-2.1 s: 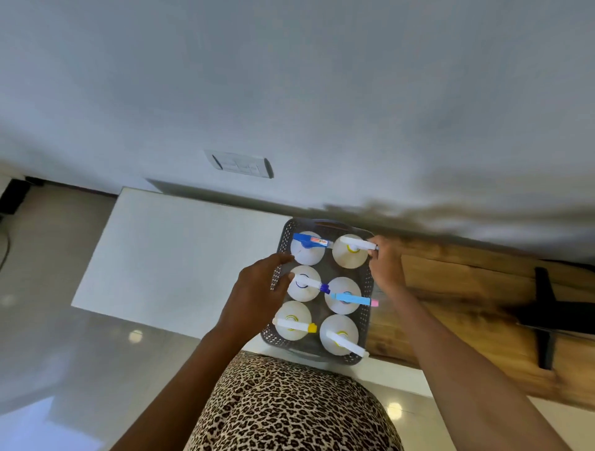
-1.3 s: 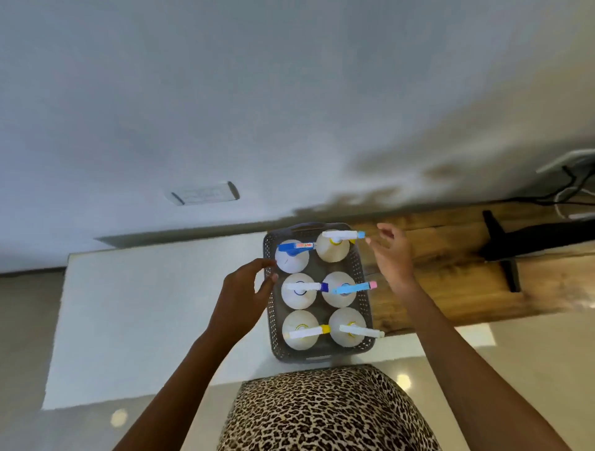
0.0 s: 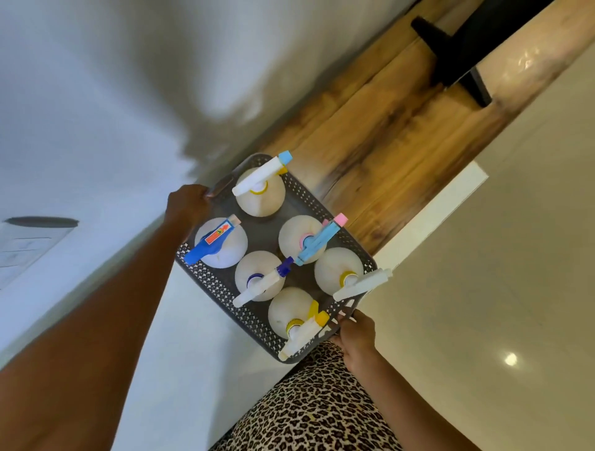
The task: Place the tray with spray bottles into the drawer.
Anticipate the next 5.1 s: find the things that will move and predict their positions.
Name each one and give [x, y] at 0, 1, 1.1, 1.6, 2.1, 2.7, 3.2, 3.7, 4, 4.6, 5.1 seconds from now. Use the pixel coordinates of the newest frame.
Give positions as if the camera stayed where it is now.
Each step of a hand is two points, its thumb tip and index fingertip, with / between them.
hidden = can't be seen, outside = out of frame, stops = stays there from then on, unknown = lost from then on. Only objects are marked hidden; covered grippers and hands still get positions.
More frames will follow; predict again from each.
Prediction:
gray perforated plastic tray: [276, 257] [170, 421] [153, 443] [148, 424] [151, 411] [146, 395] stops
white spray bottle with yellow collar and light blue nozzle: [259, 189] [63, 433] outside outside [55, 447] [59, 432] stops
white drawer: hidden hidden hidden hidden hidden hidden [213, 417] [214, 365] [212, 371] [215, 386] outside
left hand: [204, 194]/[206, 195] outside outside outside outside outside outside [180, 437]/[206, 398] [176, 441]/[208, 398] outside/[222, 414] outside
right hand: [338, 315]/[331, 311] [249, 393]/[240, 396] [230, 404]/[219, 408] [197, 384]/[192, 391] [190, 385]/[190, 371] [233, 446]/[233, 430] [259, 407]/[251, 411] [256, 353]/[236, 355] [257, 355]/[236, 358] [273, 367]/[254, 370] outside

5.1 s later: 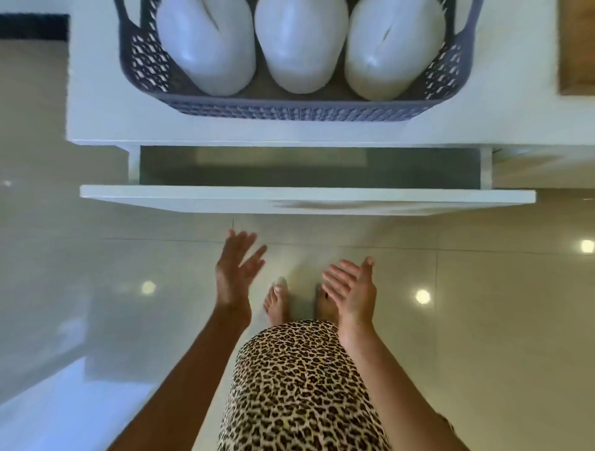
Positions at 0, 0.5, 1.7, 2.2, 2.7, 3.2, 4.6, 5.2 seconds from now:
gray perforated plastic tray: [297, 60] [297, 60] [297, 60] [297, 60] [297, 60] [302, 32] [313, 195] [318, 299]
white spray bottle with yellow collar and light blue nozzle: outside outside outside outside outside outside [203, 104] [234, 242]
white drawer: [308, 184] [313, 181] [312, 281] [308, 283] [304, 296] stops
left hand: [232, 233]/[251, 231] [296, 231]/[271, 170] [273, 450]/[269, 380] [274, 446]/[269, 378] [212, 233]/[157, 163] outside [127, 181]/[147, 170] [177, 302]/[198, 288]
right hand: [366, 259]/[340, 258] [330, 213]/[355, 177] [328, 425]/[351, 377] [317, 443]/[349, 384] [433, 220]/[450, 189] outside [493, 185]/[497, 199] [451, 310]/[439, 299]

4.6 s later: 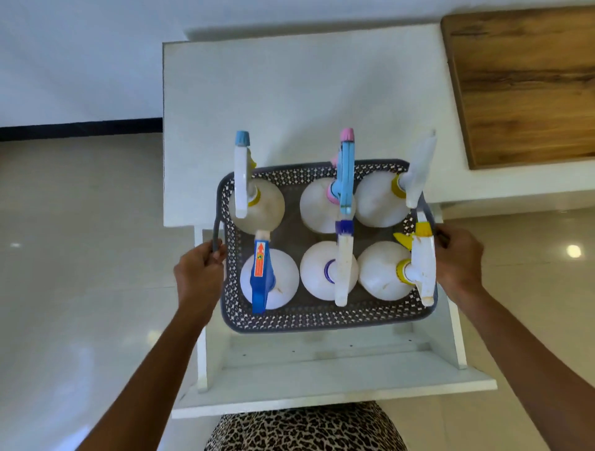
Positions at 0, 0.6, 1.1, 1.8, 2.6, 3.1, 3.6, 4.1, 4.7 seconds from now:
gray perforated plastic tray: [324, 245] [333, 319] [322, 295] [320, 282] stops
white spray bottle with yellow collar and light blue nozzle: [254, 200] [273, 283] [274, 268] [279, 260] stops
white drawer: [327, 342] [327, 342] [327, 342] [327, 342] [327, 342] [327, 342] [328, 341] [328, 337] [326, 309]
left hand: [216, 252]/[224, 244] [237, 329]/[251, 317] [249, 304]/[254, 299] [257, 292]/[260, 290] [264, 309]/[269, 309] [304, 384]/[294, 355] [293, 444]/[295, 401] [313, 443]/[298, 394] [307, 400]/[296, 344]
right hand: [430, 235]/[429, 245] [426, 315]/[417, 309] [396, 293]/[389, 290] [388, 280]/[383, 278] [392, 285]/[386, 288] [375, 343]/[380, 326] [349, 439]/[360, 402] [355, 433]/[359, 394] [340, 384]/[352, 343]

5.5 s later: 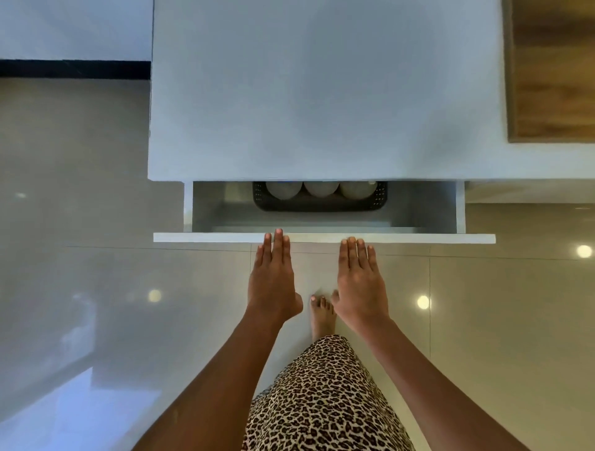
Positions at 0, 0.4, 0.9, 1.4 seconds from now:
white drawer: [324, 216] [324, 200] [322, 194] [315, 191]
left hand: [303, 280]/[285, 228] [303, 248]/[284, 196] [265, 193]/[257, 140] [255, 190]/[255, 151]
right hand: [332, 277]/[346, 232] [332, 239]/[345, 198] [354, 205]/[362, 145] [360, 192]/[365, 145]

